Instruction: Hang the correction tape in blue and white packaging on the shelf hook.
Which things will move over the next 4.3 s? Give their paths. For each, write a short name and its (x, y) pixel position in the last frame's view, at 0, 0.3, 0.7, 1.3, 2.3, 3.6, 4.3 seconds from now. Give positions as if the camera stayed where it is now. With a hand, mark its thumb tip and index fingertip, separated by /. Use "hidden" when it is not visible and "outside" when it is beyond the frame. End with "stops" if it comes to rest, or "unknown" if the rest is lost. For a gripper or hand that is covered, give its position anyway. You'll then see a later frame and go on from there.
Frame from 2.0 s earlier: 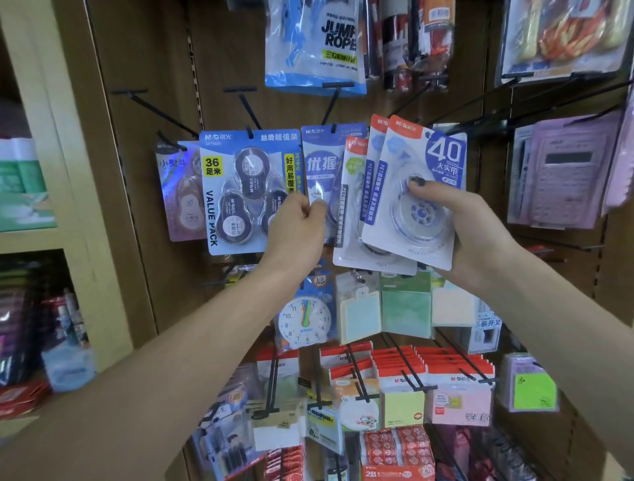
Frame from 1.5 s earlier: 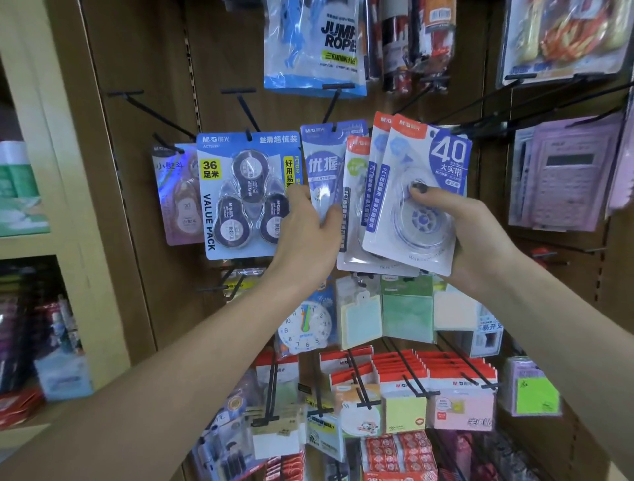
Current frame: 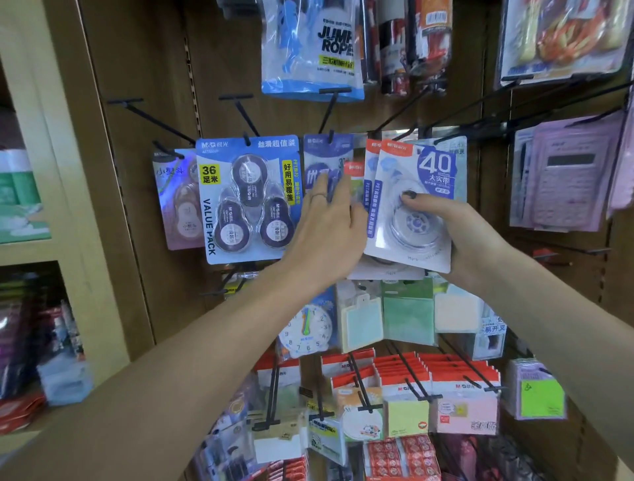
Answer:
blue 30m correction tape pack: (325, 167) (339, 148) (336, 158) (322, 167) hidden hidden hidden
black and white 40 correction tape pack: (358, 193) (358, 178) (364, 170) (359, 165) (335, 191) (325, 175) (336, 169)
blue and white 40 correction tape pack: (371, 188) (374, 159) (374, 166) (369, 166) (372, 184) (360, 180) (350, 178)
blue and white 40 correction tape pack: (411, 206) (410, 200) (406, 195) (404, 198) (424, 201) (404, 197) (388, 197)
left hand: (354, 203)/(345, 172) (362, 176)/(338, 150) (350, 177)/(333, 166) (350, 172)/(355, 187) (328, 168)/(323, 170) (337, 220)/(336, 169) (340, 200)/(334, 157)
right hand: (400, 200)/(392, 187) (396, 196)/(392, 185) (383, 190)/(398, 175) (389, 193)/(395, 178) (412, 195)/(401, 184) (385, 195)/(395, 180) (367, 197)/(381, 178)

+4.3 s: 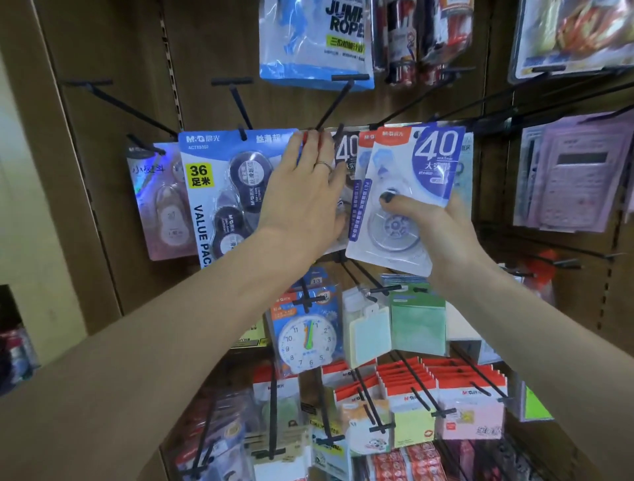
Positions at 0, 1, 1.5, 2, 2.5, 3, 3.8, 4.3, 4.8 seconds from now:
black and white 40 correction tape pack: (345, 169) (316, 150) (316, 150) hidden hidden hidden hidden hidden hidden
blue and white 40 correction tape pack: (362, 178) (364, 171) (366, 194) (343, 180) (337, 185) (336, 174) (319, 145) hidden hidden
blue and white 40 correction tape pack: (404, 200) (417, 199) (435, 212) (410, 188) (396, 198) (379, 197) (385, 185) (356, 189) (354, 196)
left hand: (348, 203)/(340, 154) (358, 192)/(347, 172) (376, 216)/(354, 193) (350, 194)/(325, 173) (331, 212)/(319, 182) (332, 211)/(323, 174) (341, 206)/(332, 163) (334, 202)/(312, 128) (335, 207)/(309, 145)
right hand: (381, 201)/(394, 179) (403, 195)/(397, 184) (426, 211)/(412, 199) (394, 183)/(391, 170) (384, 190)/(387, 179) (363, 196)/(361, 186) (376, 199)/(388, 164) (347, 195)/(359, 164) (342, 196)/(356, 173)

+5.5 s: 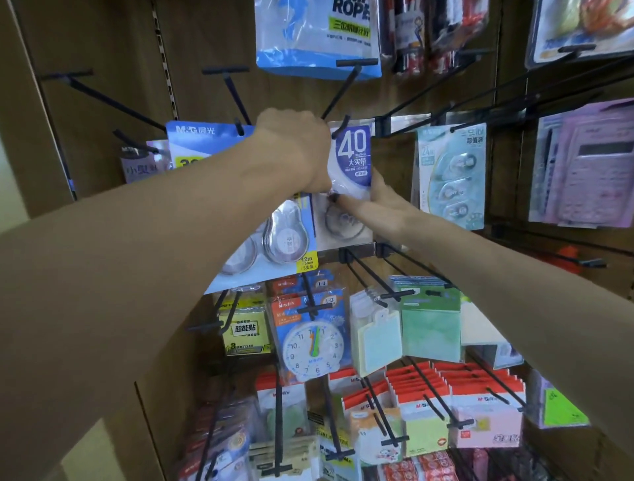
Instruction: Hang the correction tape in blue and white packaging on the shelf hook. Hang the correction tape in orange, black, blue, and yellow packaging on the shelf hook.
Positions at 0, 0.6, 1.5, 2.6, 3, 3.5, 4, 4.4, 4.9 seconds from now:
left hand: (324, 175)/(309, 143) (322, 172)/(310, 132) outside outside outside outside outside outside outside
right hand: (324, 192)/(355, 168) (331, 195)/(356, 186) (506, 463)/outside outside outside outside outside outside outside

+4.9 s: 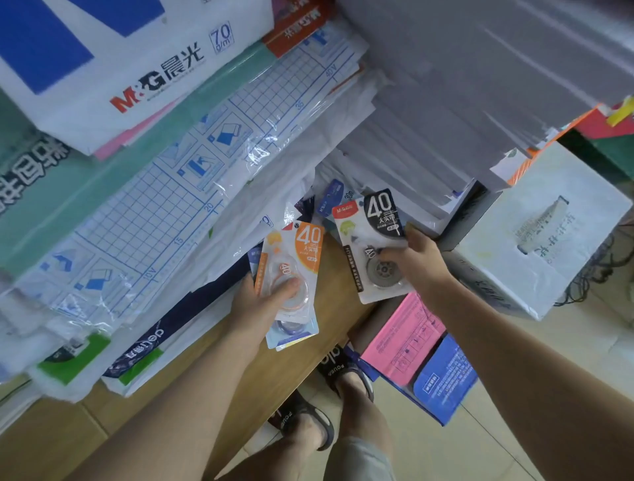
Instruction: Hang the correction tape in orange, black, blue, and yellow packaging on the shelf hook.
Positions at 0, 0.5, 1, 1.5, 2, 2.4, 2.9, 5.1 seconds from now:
orange 40 correction tape pack: (291, 268) (294, 268) (294, 277) (290, 290) (288, 305) (219, 237) hidden hidden
black and white 40 correction tape pack: (374, 246) (361, 230) (352, 271) (346, 277) (356, 292) (610, 214) hidden hidden
purple-blue 30m correction tape pack: (335, 196) (328, 196) (337, 218) (326, 227) (339, 231) (508, 157) hidden hidden
light blue 30m correction tape pack: (346, 245) (334, 243) (338, 286) (343, 334) (349, 376) hidden hidden hidden
purple-blue 30m correction tape pack: (292, 326) (298, 324) (311, 334) (300, 348) (291, 379) (236, 461) hidden hidden
yellow correction tape pack: (293, 341) (297, 339) (307, 347) hidden hidden hidden hidden hidden
left hand: (301, 281)/(278, 272) (305, 280)/(276, 274) (309, 289)/(280, 284) (314, 306)/(289, 285) (307, 324)/(292, 296) (261, 289)/(234, 214) unknown
right hand: (379, 258)/(381, 241) (372, 243)/(383, 214) (353, 280)/(358, 269) (341, 283)/(346, 270) (354, 302)/(349, 291) outside unknown

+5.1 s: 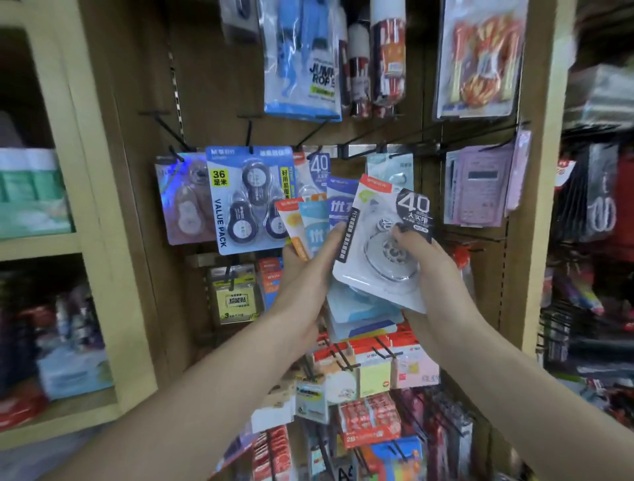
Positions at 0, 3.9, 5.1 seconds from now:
orange 40 correction tape pack: (292, 226) (337, 248) (321, 189)
black and white 40 correction tape pack: (386, 243) (344, 182) (326, 167)
purple-blue 30m correction tape pack: (342, 206) (300, 257) (294, 220)
light blue 30m correction tape pack: (342, 278) (312, 322) (311, 285)
left hand: (346, 227)/(326, 227) (299, 243)/(283, 233) (312, 232)/(301, 212)
right hand: (392, 235)/(382, 225) (345, 183)/(341, 175) (319, 190)/(326, 185)

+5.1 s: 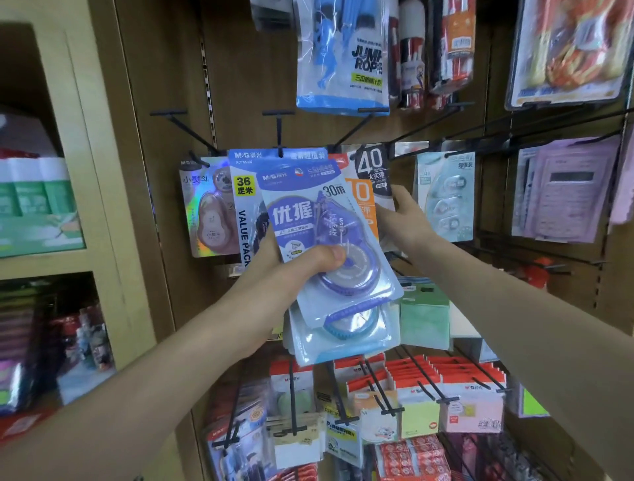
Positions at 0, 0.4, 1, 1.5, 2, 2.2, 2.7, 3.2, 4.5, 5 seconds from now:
orange 40 correction tape pack: (364, 203) (375, 205) (418, 205) (377, 192) (399, 198) (406, 196) (413, 188) (412, 199) (442, 216) (444, 193)
purple-blue 30m correction tape pack: (327, 243) (343, 237) (391, 227) (444, 204) (470, 181) (460, 184) (434, 196) (405, 166) (406, 186) (406, 186)
light blue 30m correction tape pack: (347, 329) (356, 316) (410, 294) (409, 260) (374, 253) (376, 254) (386, 254) (385, 260) (366, 252) (358, 237)
purple-blue 30m correction tape pack: hidden hidden hidden (411, 326) hidden hidden hidden hidden (395, 327) (383, 312)
left hand: (350, 263)/(337, 230) (361, 248)/(346, 220) (419, 232)/(427, 222) (426, 249)/(422, 218) (403, 259)/(375, 218) (410, 265)/(378, 217) (420, 270)/(384, 207) (412, 278)/(388, 220) (392, 251)/(388, 233) (385, 236)/(377, 216)
right hand: (360, 198)/(369, 192) (391, 196)/(392, 201) (411, 221)/(409, 239) (461, 210)/(435, 229) (478, 192)/(477, 191) (470, 198)/(465, 198) (437, 208)/(439, 210) (408, 207)/(413, 226) (472, 212)/(468, 211) (466, 184)/(464, 178)

